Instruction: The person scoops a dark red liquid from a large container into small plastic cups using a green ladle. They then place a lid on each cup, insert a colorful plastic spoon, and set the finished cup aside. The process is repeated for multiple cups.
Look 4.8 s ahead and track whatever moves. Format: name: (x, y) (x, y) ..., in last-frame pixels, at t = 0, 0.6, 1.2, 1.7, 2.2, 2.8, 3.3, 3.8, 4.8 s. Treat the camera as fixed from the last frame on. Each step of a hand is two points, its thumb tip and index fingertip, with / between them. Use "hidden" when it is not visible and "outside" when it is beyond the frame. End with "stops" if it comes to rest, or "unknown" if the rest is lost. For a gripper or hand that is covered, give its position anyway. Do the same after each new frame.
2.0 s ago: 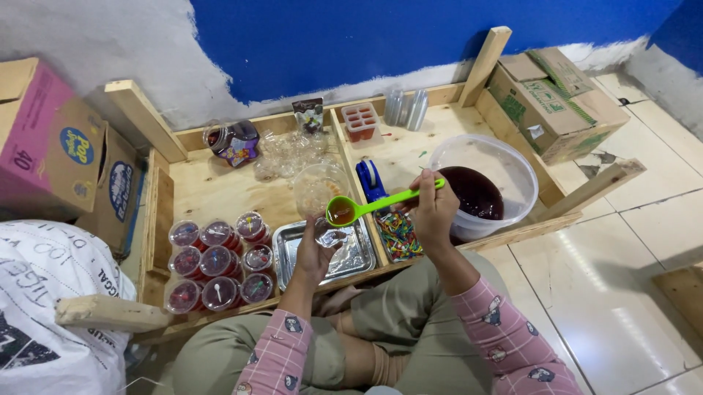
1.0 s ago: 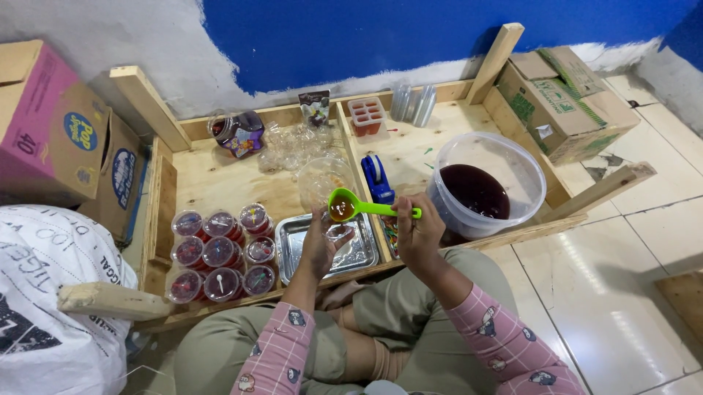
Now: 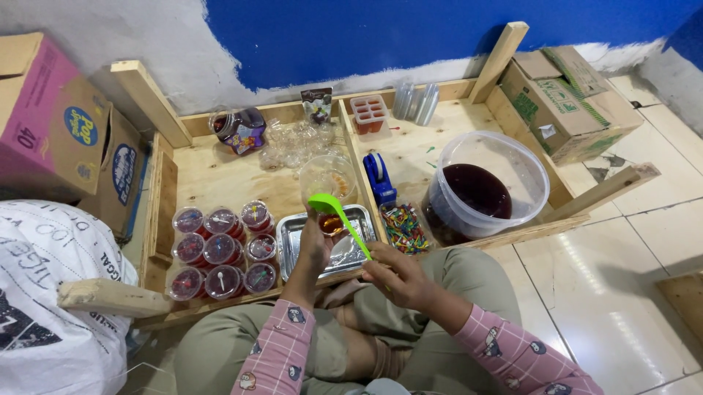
green plastic ladle: (345, 221) (411, 177) (485, 180) (482, 195) (505, 169) (396, 184) (356, 199) (352, 198) (363, 206)
small clear plastic cup with lid: (332, 225) (331, 224) (335, 225) (334, 223) (333, 223) (328, 221) (318, 217) stops
left hand: (306, 204)/(332, 205) (305, 204)/(333, 201) (309, 206)/(337, 201) (310, 206)/(338, 202) (306, 205)/(335, 201) (300, 202)/(328, 196) (290, 197)/(320, 200) stops
right hand: (365, 271)/(364, 263) (477, 186)/(463, 187) (496, 179)/(497, 174) (510, 177)/(501, 185) (562, 159)/(543, 166) (460, 163)/(443, 174) (410, 186)/(394, 195) (398, 205)/(388, 207) (412, 224)/(396, 221)

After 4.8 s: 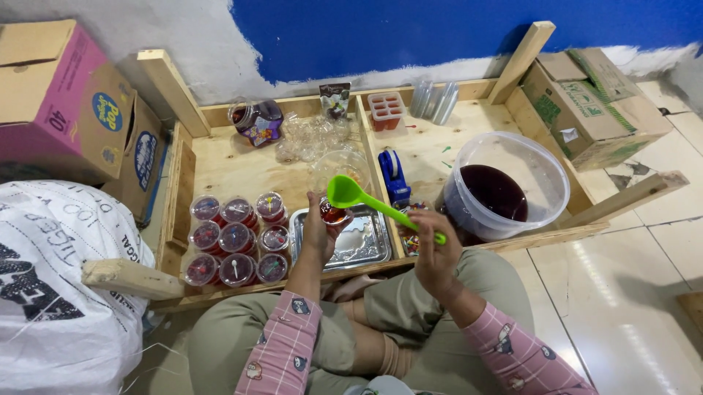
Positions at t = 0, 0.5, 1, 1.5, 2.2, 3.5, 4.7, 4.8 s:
green plastic ladle: (376, 204) (502, 165) (503, 195) (514, 174) (388, 196) (353, 213) (361, 235) (359, 238)
small clear plastic cup with lid: (334, 212) (337, 214) (338, 213) (338, 214) (335, 213) (335, 212) (339, 225) (341, 226)
left hand: (305, 190)/(336, 198) (312, 193)/(339, 191) (311, 194)/(339, 191) (312, 194)/(340, 192) (310, 194)/(340, 197) (312, 193)/(339, 195) (316, 201)/(344, 201) (316, 203)/(345, 203)
right hand: (424, 225)/(409, 221) (543, 177)/(530, 177) (528, 186)/(521, 193) (584, 173)/(564, 176) (444, 200)/(427, 206) (376, 284)/(373, 269) (379, 228)/(380, 221) (370, 236)/(372, 230)

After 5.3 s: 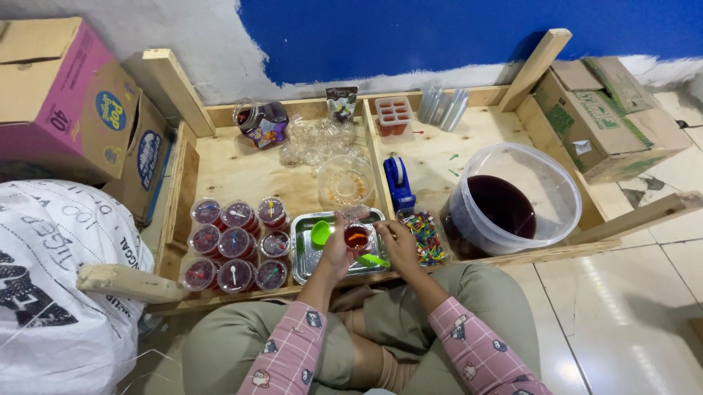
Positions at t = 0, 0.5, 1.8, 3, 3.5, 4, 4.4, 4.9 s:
small clear plastic cup with lid: (357, 237) (362, 239) (364, 236) (369, 233) (369, 235) (372, 238) (379, 243) (378, 245)
left hand: (335, 212)/(362, 217) (337, 212)/(373, 218) (349, 215)/(368, 212) (355, 212)/(370, 216) (358, 220)/(365, 221) (356, 224)/(361, 222) (367, 230)/(374, 227) (369, 232)/(376, 228)
right hand: (380, 223)/(374, 222) (395, 221)/(376, 218) (370, 235)/(369, 243) (373, 232)/(375, 237) (373, 234)/(370, 239) (377, 225)/(375, 238) (383, 216)/(376, 236) (383, 223)/(380, 233)

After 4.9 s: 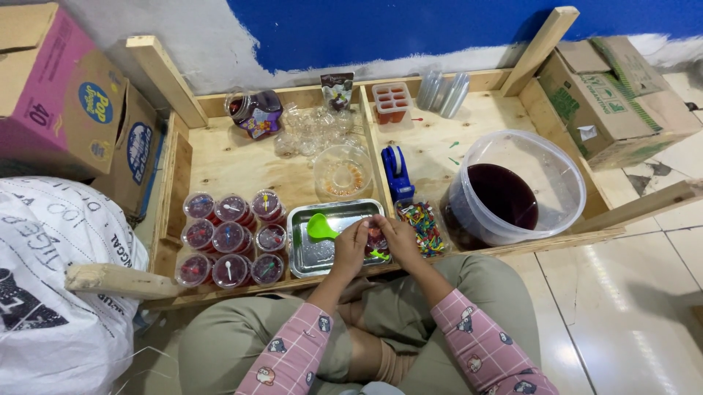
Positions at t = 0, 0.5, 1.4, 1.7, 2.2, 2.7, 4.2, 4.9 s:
small clear plastic cup with lid: (375, 235) (373, 234) (372, 231) (377, 227) (377, 227) (375, 229) (362, 225) (359, 221)
left hand: (365, 221)/(372, 218) (365, 221)/(371, 218) (370, 221)/(368, 223) (380, 229)/(375, 212) (382, 232)/(374, 211) (379, 231)/(372, 214) (356, 210)/(358, 208) (350, 210)/(353, 205)
right hand: (380, 212)/(377, 222) (375, 217)/(375, 224) (377, 213)/(377, 219) (386, 208)/(385, 216) (384, 207)/(384, 213) (383, 212)/(382, 219) (365, 226)/(363, 208) (423, 226)/(417, 216)

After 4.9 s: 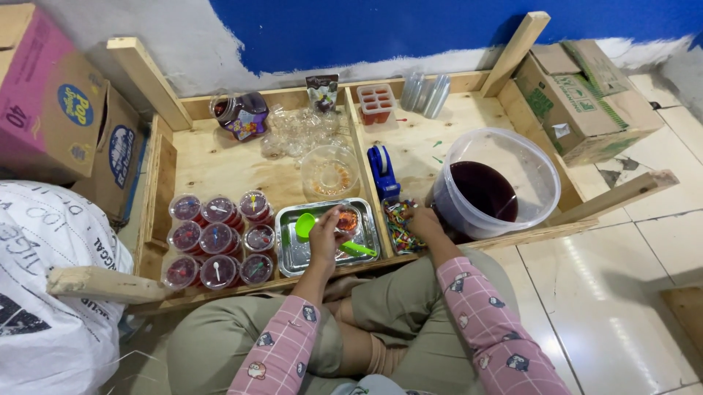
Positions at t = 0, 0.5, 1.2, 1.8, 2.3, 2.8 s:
tiny colored plastic spoon: hidden hidden (402, 217) (370, 212) (353, 221) (355, 220)
left hand: (337, 211)/(340, 206) (338, 213)/(342, 207) (339, 215)/(344, 210) (349, 219)/(349, 215) stops
right hand: (410, 226)/(404, 217) (405, 236)/(404, 229) (403, 217)/(403, 213) (372, 211)/(375, 205) (362, 227)/(356, 224) (362, 226)/(359, 224)

